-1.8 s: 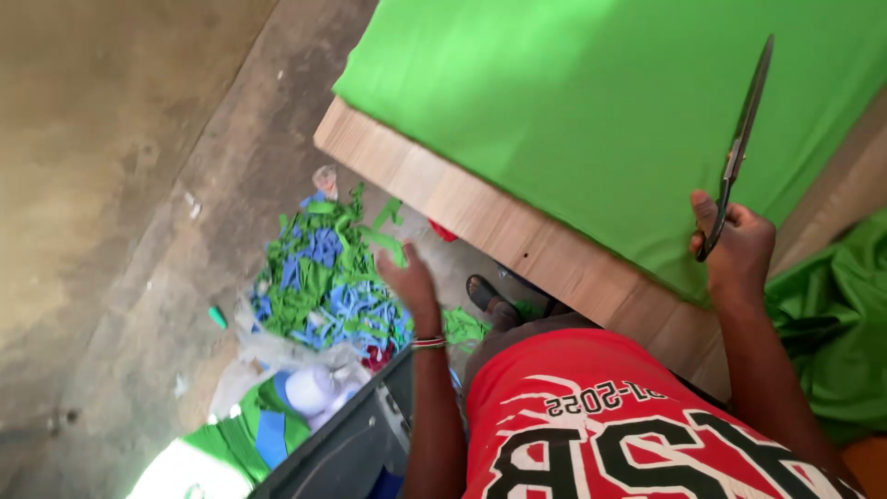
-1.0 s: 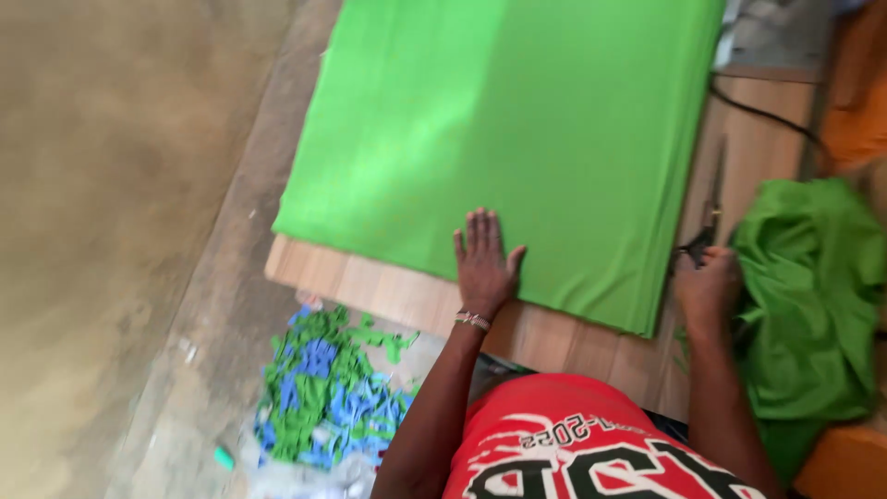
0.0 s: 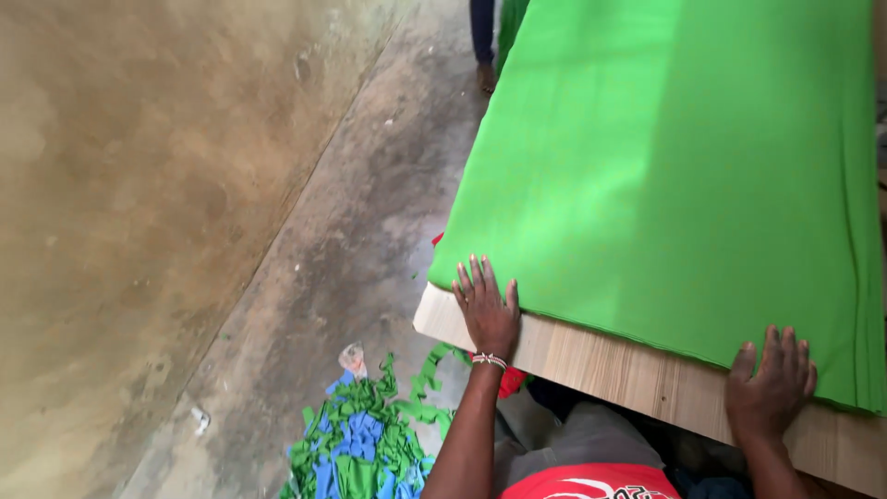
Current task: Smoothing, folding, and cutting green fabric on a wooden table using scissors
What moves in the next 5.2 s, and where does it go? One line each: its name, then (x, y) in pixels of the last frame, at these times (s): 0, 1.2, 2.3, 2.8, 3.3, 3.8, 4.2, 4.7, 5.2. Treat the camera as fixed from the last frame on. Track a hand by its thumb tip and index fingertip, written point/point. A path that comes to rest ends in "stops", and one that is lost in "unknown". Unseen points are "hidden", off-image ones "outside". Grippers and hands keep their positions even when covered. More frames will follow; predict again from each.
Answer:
green fabric sheet: hidden outside (261, 214) (207, 211) (303, 210) (311, 136) (348, 175) (338, 194) (299, 194)
left hand: (512, 282)/(483, 257) (264, 188)/(320, 185) (60, 284)/(93, 260) outside (138, 225)/(154, 214) (341, 231)/(319, 200) (347, 321)/(348, 301) (212, 278)/(214, 262) (323, 294)/(330, 288)
right hand: (750, 349)/(774, 329) (494, 214)/(500, 205) (352, 333)/(353, 327) (365, 395)/(372, 379) (408, 404)/(413, 390) (315, 361)/(336, 365) (390, 318)/(391, 322) (515, 332)/(522, 328) (325, 339)/(330, 342)

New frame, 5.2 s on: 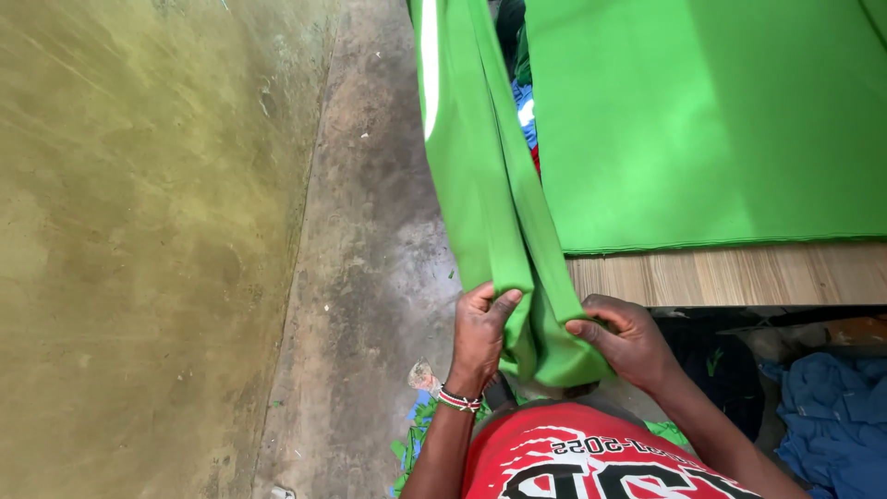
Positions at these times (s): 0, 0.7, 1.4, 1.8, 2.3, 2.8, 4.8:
green fabric sheet: (492, 187) (455, 172) (468, 210) (497, 210) (514, 225) (520, 218) (470, 117)
left hand: (520, 288)/(523, 281) (481, 309)/(490, 308) (517, 317)/(524, 315) (521, 315)/(523, 309) (511, 325)/(516, 310) (515, 339)/(525, 320) unknown
right hand: (566, 327)/(567, 329) (509, 341)/(508, 335) (534, 335)/(530, 325) (537, 340)/(535, 335) (533, 339)/(528, 335) (525, 356)/(531, 363) (657, 268)/(656, 274)

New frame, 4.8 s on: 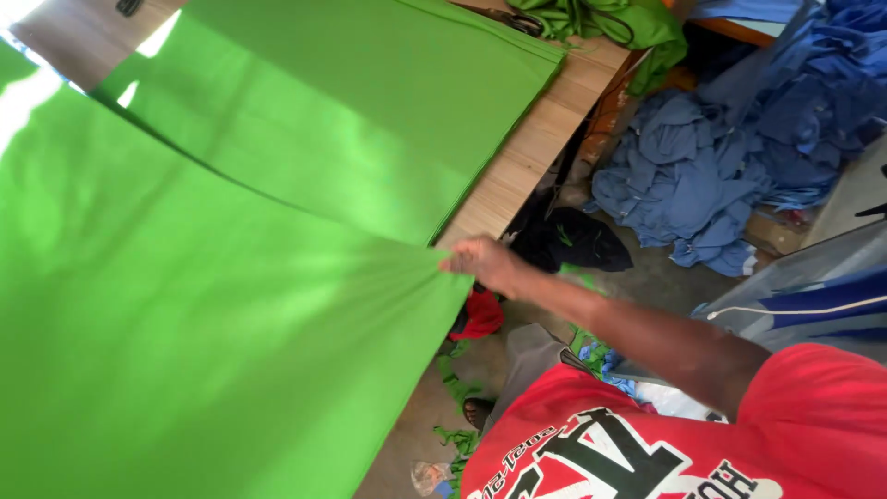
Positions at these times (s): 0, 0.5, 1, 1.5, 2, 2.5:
green fabric sheet: (194, 319) (297, 167) (315, 99) (355, 91) (367, 132) (386, 148)
right hand: (440, 264)/(446, 266) (524, 104)/(533, 108) (516, 60)/(521, 65) (540, 45)/(544, 37) (552, 55)/(560, 49) (559, 60)/(565, 54)

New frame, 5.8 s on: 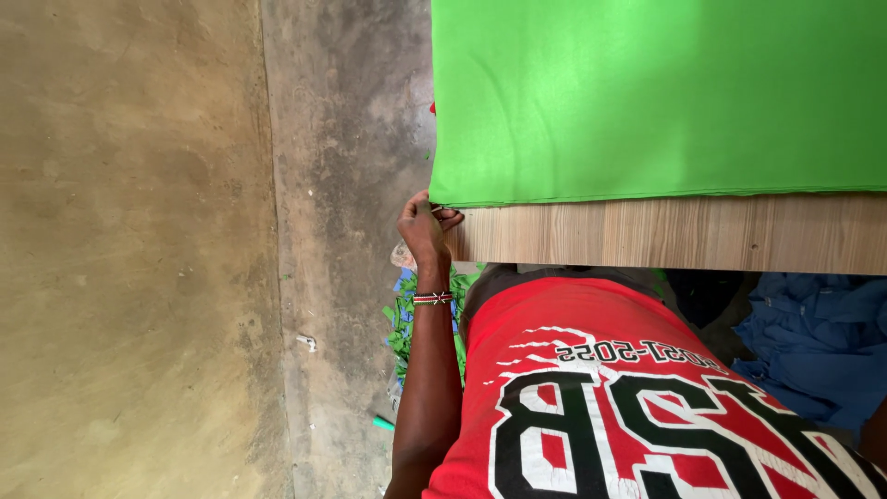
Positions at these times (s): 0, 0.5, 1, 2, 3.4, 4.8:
green fabric sheet: (644, 97) (659, 89) (712, 52) outside outside outside
left hand: (425, 198)/(434, 197) (443, 191)/(440, 194) (543, 141)/(509, 93) (580, 129)/(554, 74) (807, 48)/(802, 4) outside

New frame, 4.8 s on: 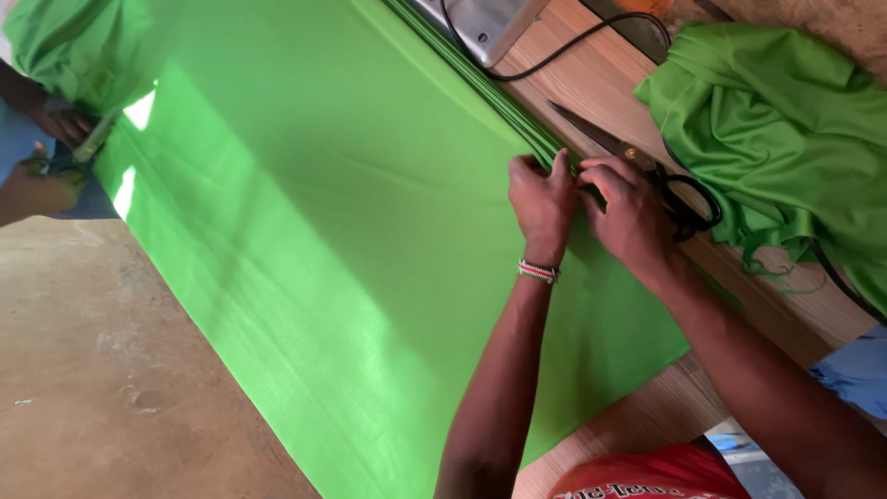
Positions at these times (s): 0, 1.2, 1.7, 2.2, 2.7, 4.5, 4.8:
green fabric sheet: (374, 236) (364, 242) (361, 243) (366, 247) (389, 243) (359, 199) (345, 216)
left hand: (565, 154)/(537, 165) (535, 176)/(534, 177) (554, 182)/(545, 176) (576, 191)/(564, 188) (589, 202)/(574, 205) (536, 136)/(521, 148) (604, 217)/(588, 206)
right hand: (578, 193)/(579, 180) (543, 155)/(506, 127) (530, 145)/(506, 128) (495, 126)/(493, 123) (421, 112)/(440, 72) outside (411, 93)/(377, 61)

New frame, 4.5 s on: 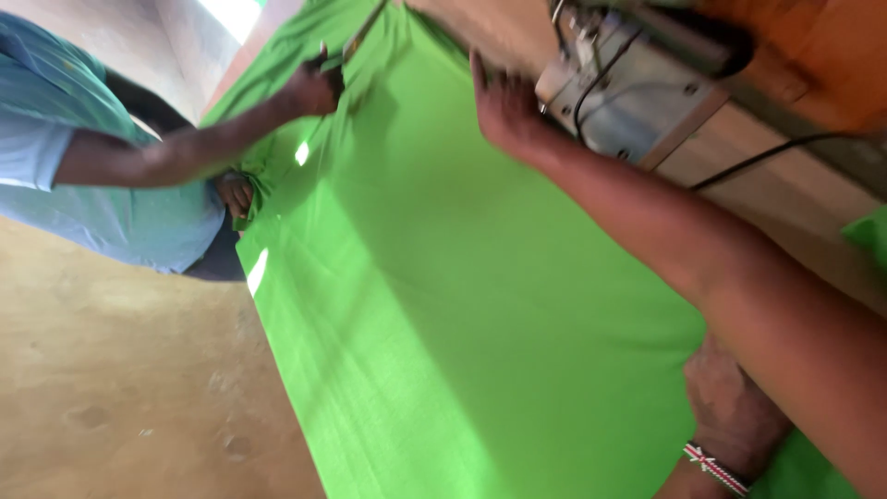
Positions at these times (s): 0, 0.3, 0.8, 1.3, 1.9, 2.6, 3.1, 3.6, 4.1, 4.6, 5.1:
green fabric sheet: (464, 291) (453, 307) (510, 370) stops
green fabric sheet: hidden hidden hidden hidden hidden (244, 310) (244, 310) (244, 310) outside outside outside
left hand: (671, 258)/(649, 263) (762, 359)/(739, 342) outside outside outside outside outside outside outside outside outside
right hand: (497, 98)/(479, 47) (534, 207)/(503, 178) (663, 386)/(671, 333) outside outside outside outside outside outside outside outside

